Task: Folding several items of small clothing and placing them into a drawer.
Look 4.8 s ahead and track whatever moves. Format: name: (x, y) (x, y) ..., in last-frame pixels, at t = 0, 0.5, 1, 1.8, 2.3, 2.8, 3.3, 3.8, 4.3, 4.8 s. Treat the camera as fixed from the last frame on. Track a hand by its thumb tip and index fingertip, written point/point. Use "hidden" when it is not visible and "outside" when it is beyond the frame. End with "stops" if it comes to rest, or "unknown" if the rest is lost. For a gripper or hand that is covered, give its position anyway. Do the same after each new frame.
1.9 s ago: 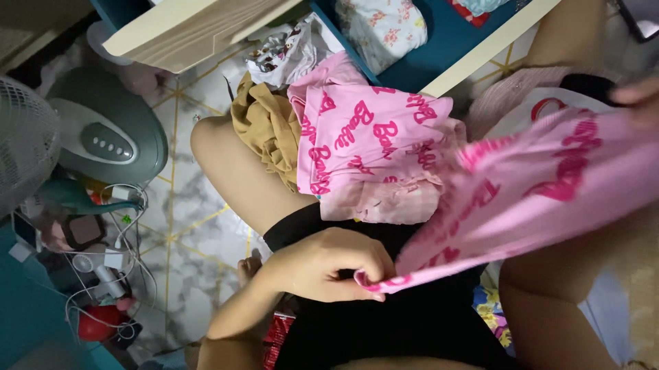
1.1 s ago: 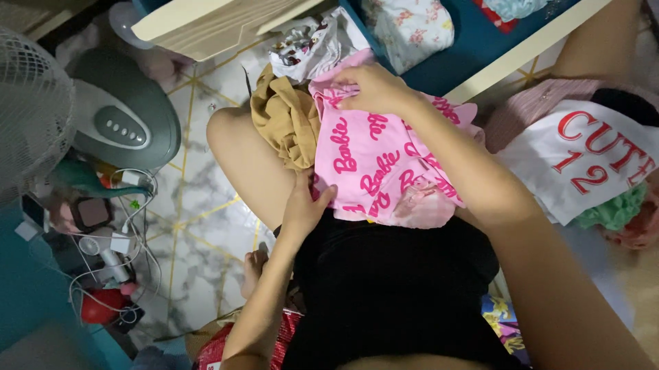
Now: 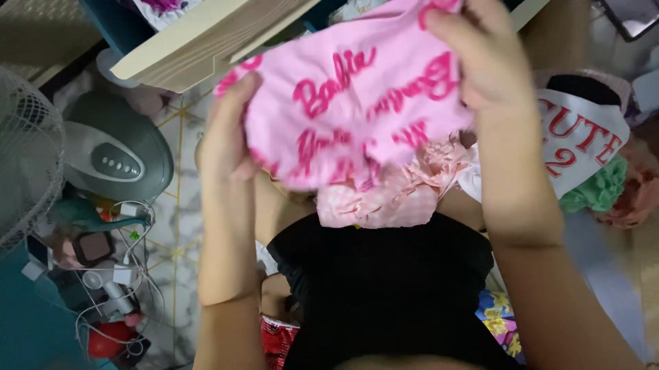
pink Barbie print clothing: (350, 103) (374, 77) (379, 81) (349, 148) (350, 149) (359, 146) (360, 140) (361, 177) (354, 182) (354, 194)
left hand: (258, 69)/(263, 70) (380, 152)/(372, 95) (344, 110)/(349, 87) (338, 174)/(337, 159) (334, 154)/(321, 149) (351, 143)/(334, 133) (350, 143)/(338, 116) (352, 158)/(339, 125) (336, 209)/(339, 211) (348, 179)/(357, 147)
right hand: (429, 22)/(429, 3) (366, 140)/(407, 70) (399, 91)/(426, 53) (363, 140)/(365, 115) (370, 135)/(381, 116) (371, 132)/(387, 104) (382, 130)/(407, 97) (377, 180)/(370, 109) (377, 225)/(352, 193) (370, 173)/(370, 140)

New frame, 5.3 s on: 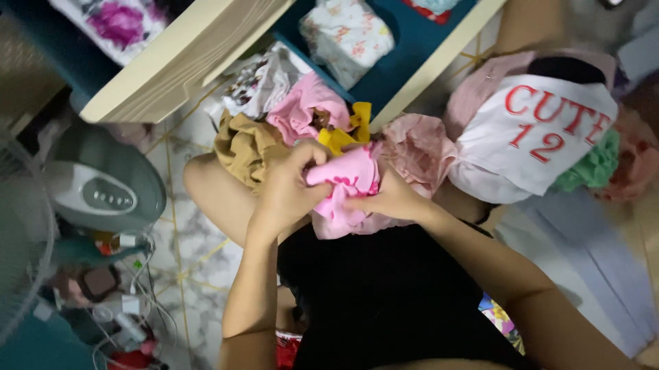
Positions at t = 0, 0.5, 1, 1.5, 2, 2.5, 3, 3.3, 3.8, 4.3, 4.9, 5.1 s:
pink Barbie print clothing: (345, 183) (577, 128) (583, 131) (536, 142) stops
pink shirt with brown trim: (309, 108) (309, 108) (309, 108) (309, 108) (301, 113) (359, 119) (369, 146) (369, 140) (385, 152) (346, 156) (355, 148) (359, 160)
tan shorts: (245, 146) (245, 146) (245, 146) (262, 166) (242, 167) (202, 190) stops
left hand: (330, 187)/(322, 168) (520, 156)/(515, 103) (500, 163)/(494, 119) (267, 162)/(246, 148) (275, 189)/(267, 177) (256, 146)/(252, 133) (250, 171)/(235, 140) (333, 138)/(324, 122) (308, 185)/(324, 152) (285, 156)/(282, 137) (311, 170)/(314, 152) (281, 162)/(277, 145)
right hand: (346, 205)/(347, 151) (554, 157)/(582, 105) (614, 137)/outside (361, 130)/(357, 115) (313, 112)/(314, 105) (365, 71)/(364, 78) (364, 132)/(353, 114) (385, 132)/(342, 43) (430, 103)/(392, 66) (367, 133)/(369, 122) (366, 194)/(373, 189) (388, 196)/(390, 186)

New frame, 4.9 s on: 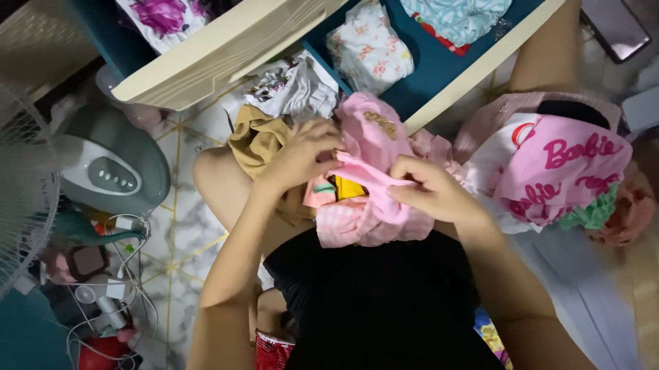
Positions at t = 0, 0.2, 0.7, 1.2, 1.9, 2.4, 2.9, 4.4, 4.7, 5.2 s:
pink shirt with brown trim: (373, 154) (378, 165) (367, 128) (339, 168) (352, 179) (341, 157) (365, 155) (358, 161) (360, 159) (358, 169)
left hand: (336, 167)/(342, 150) (314, 153)/(314, 136) (214, 118)/(206, 105) (271, 250)/(281, 233) (292, 128)/(279, 132) (259, 110)/(263, 107) (369, 139)/(370, 126) (311, 186)/(301, 177) (294, 160)/(277, 141) (294, 202)/(280, 157)
right hand: (391, 194)/(398, 191) (417, 197)/(419, 189) (462, 97)/(460, 94) (430, 203)/(418, 194) (392, 112)/(402, 105) (419, 108)/(431, 93) (379, 176)/(375, 99) (420, 168)/(421, 158) (417, 148)/(425, 136) (433, 193)/(416, 138)

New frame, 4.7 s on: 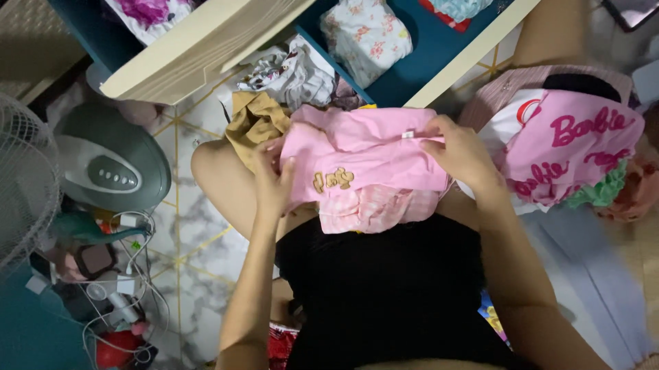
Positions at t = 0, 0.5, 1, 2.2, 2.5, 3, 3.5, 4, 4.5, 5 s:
pink shirt with brown trim: (362, 154) (359, 164) (361, 163) (367, 185) (388, 161) (321, 163) (341, 162) (326, 167) (324, 170) (333, 188)
left hand: (293, 160)/(275, 141) (294, 203)/(279, 158) (304, 126)/(296, 116) (302, 195)/(296, 164) (332, 160)/(327, 132) (318, 167)/(322, 150) (306, 159)/(301, 154) (311, 180)/(306, 173) (305, 178)/(290, 176) (308, 189)/(289, 137)
right hand: (421, 144)/(428, 130) (438, 189)/(419, 133) (418, 131)/(427, 100) (427, 171)/(433, 155) (460, 142)/(466, 123) (332, 156)/(332, 134) (382, 135)/(387, 116) (337, 153)/(343, 126) (321, 158)/(319, 133) (349, 198)/(341, 177)

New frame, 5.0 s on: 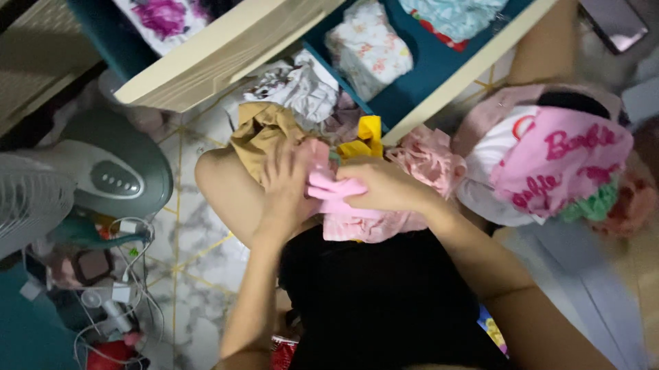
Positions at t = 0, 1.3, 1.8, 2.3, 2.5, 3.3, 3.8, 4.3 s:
pink shirt with brown trim: (335, 190) (585, 150) (576, 164) stops
tan shorts: (263, 134) (263, 134) (277, 153) (279, 130) (280, 137) (385, 169) (359, 195) (394, 152)
left hand: (310, 192)/(293, 141) (508, 139)/(498, 91) (306, 184)/(295, 160) (208, 135)/(231, 101) (194, 132)/(214, 97) (369, 176)/(365, 137) (378, 146)/(389, 142) (359, 132)/(326, 124)
right hand: (350, 201)/(342, 181) (549, 133)/(596, 90) (393, 149)/(403, 104) (337, 174)/(355, 133) (351, 155)/(349, 118) (457, 117)/(450, 112) (419, 171)/(430, 75) (456, 79)/(457, 68)

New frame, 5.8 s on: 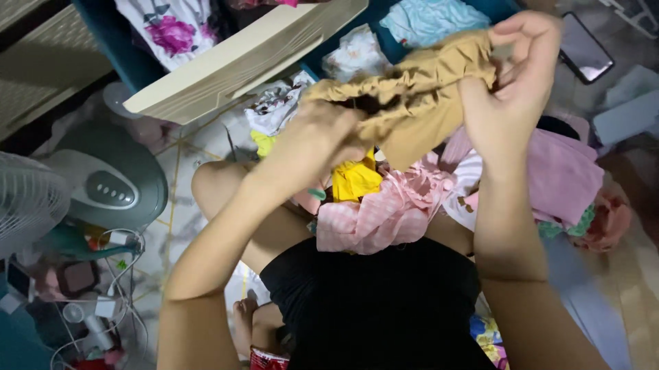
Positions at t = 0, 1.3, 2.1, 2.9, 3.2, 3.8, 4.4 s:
tan shorts: (412, 98) (412, 82) (433, 134) (570, 173) (551, 159) (540, 161) (540, 161)
yellow garment: (355, 178) (355, 178) (355, 178) (355, 178) (355, 178) (351, 120) (202, 75)
left hand: (360, 158)/(360, 114) (396, 127)/(387, 84) (436, 108)/(438, 86) (539, 134)/(517, 90) (401, 120)/(396, 98) (336, 139)/(341, 124) (143, 76)/(152, 45)
right hand: (472, 73)/(504, 31) (414, 115)/(438, 83) (440, 185)/(444, 143) (629, 189)/outside (530, 138)/(607, 94) (361, 170)/(364, 124) (354, 194)/(355, 183)

